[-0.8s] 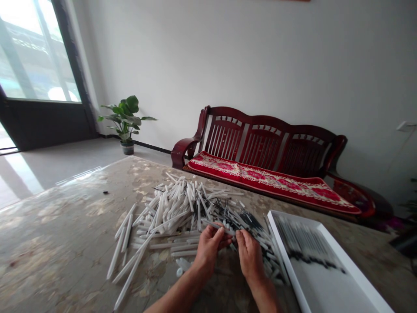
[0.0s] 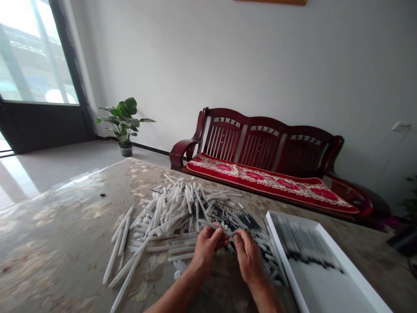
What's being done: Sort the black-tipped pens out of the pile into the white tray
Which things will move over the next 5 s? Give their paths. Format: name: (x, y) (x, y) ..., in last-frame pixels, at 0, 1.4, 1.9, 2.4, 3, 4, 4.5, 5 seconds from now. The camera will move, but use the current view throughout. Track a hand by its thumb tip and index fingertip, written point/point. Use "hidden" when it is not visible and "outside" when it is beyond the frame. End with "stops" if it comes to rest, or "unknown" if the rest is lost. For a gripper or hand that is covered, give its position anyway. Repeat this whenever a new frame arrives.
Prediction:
translucent white pen: (221, 230) (222, 229) (212, 221) (213, 225) (221, 228) (286, 233) (290, 226) hidden
left hand: (224, 229)/(221, 230) (226, 227)/(225, 230) (219, 223)/(216, 223) (220, 224)/(216, 224) (223, 228)/(219, 228) (231, 233)/(226, 229) (226, 230)/(223, 229) (226, 232)/(228, 240)
right hand: (235, 234)/(233, 242) (249, 232)/(246, 232) (250, 247)/(244, 242) (244, 230)/(243, 224) (238, 233)/(239, 231) (291, 216)/(288, 221) (289, 225)/(289, 227) (260, 220)/(256, 219)

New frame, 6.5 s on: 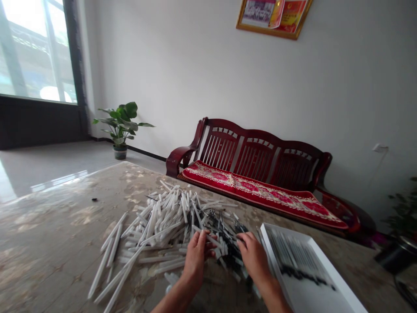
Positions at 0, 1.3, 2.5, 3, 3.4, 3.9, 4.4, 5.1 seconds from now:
translucent white pen: (206, 236) (196, 231) (198, 228) (200, 227) (215, 237) (207, 233) (208, 234) (212, 234)
thin pen refill: (233, 234) (237, 245) (235, 244) (230, 242) hidden hidden hidden hidden
left hand: (208, 229)/(209, 234) (199, 229)/(197, 231) (206, 227)/(201, 229) (210, 227)/(205, 230) (220, 235)/(215, 238) (213, 230)/(208, 233) (214, 231)/(209, 233) (216, 234)/(210, 235)
right hand: (240, 241)/(234, 238) (244, 250)/(239, 248) (246, 251)/(242, 250) (238, 247)/(235, 254) (224, 247)/(227, 251) (234, 250)/(226, 246) (236, 238)/(233, 236) (230, 240)/(230, 237)

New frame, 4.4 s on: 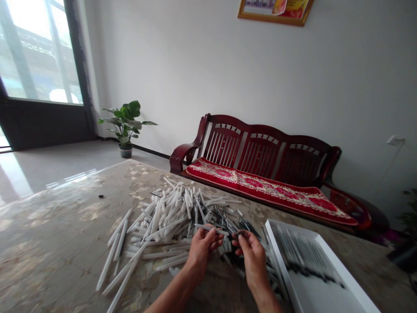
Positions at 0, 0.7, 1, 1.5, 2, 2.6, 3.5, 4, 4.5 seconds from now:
translucent white pen: (212, 230) (215, 230) (215, 230) (216, 232) (219, 235) (222, 237) (221, 237) (223, 248) (218, 231)
left hand: (218, 227)/(212, 229) (220, 230)/(214, 231) (220, 230)/(214, 231) (222, 231)/(215, 232) (223, 234)/(217, 234) (225, 236)/(219, 236) (225, 237)/(219, 237) (227, 234)/(235, 255) (224, 233)/(222, 233)
right hand: (240, 234)/(237, 232) (234, 236)/(234, 234) (234, 236)/(234, 234) (235, 236)/(233, 236) (239, 236)/(233, 243) (238, 238)/(236, 251) (238, 236)/(235, 250) (242, 236)/(244, 257) (244, 268)/(243, 265)

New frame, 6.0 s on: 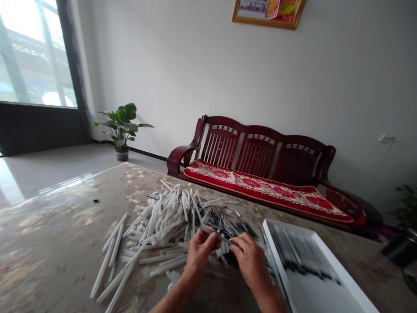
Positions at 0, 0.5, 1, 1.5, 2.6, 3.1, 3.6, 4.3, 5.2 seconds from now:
translucent white pen: (217, 237) (216, 235) (239, 229) hidden hidden hidden hidden hidden hidden
translucent white pen: hidden hidden hidden hidden hidden hidden (216, 245) (210, 237) (206, 234)
clear pen cap: (230, 243) (230, 241) (257, 225) hidden hidden hidden hidden hidden hidden
left hand: (218, 234)/(214, 233) (218, 234)/(214, 234) (229, 244)/(224, 236) (229, 243)/(226, 241) (191, 227)/(198, 230) (186, 227)/(193, 230) (222, 244)/(218, 242) (214, 235)/(212, 238) (214, 232)/(210, 234)
right hand: (234, 245)/(228, 242) (230, 242)/(229, 241) (249, 226)/(245, 226) unknown

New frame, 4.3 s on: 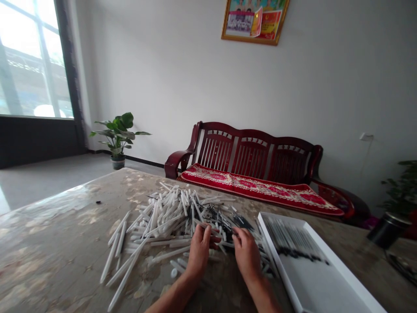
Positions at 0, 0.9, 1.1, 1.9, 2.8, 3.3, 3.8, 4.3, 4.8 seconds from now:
translucent white pen: (208, 227) (204, 226) (203, 225) (199, 225) (200, 225) (200, 226) (203, 226) (220, 240) (211, 229)
thin pen refill: hidden hidden (232, 225) (246, 233) (243, 237) (241, 238) (244, 239) (238, 247) hidden
left hand: (211, 224)/(210, 229) (212, 223)/(208, 226) (211, 222)/(208, 226) (203, 220)/(202, 224) (203, 223)/(202, 225) (203, 224)/(201, 227) (207, 223)/(205, 225) (223, 230)/(220, 234) (217, 227)/(213, 231)
right hand: (235, 236)/(230, 229) (238, 227)/(236, 228) (238, 226)/(237, 229) (252, 234)/(252, 236) (251, 240)/(250, 243) (250, 242)/(249, 245) (251, 242)/(250, 245) (233, 246)/(234, 249) (234, 247)/(225, 250)

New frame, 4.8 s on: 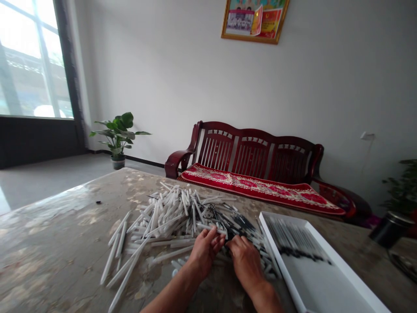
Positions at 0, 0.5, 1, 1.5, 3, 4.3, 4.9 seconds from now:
translucent white pen: (212, 229) (212, 230) (215, 231) (219, 233) (223, 237) (202, 224) (204, 226)
left hand: (218, 226)/(214, 231) (219, 227)/(215, 230) (222, 232)/(218, 231) (226, 233)/(219, 233) (230, 237)/(223, 238) (211, 221)/(207, 225) (213, 222)/(211, 227)
right hand: (236, 247)/(226, 249) (236, 243)/(229, 240) (236, 237)/(235, 234) (236, 238)/(234, 237) (238, 238)/(236, 250) (233, 254)/(226, 255) (233, 249)/(225, 247)

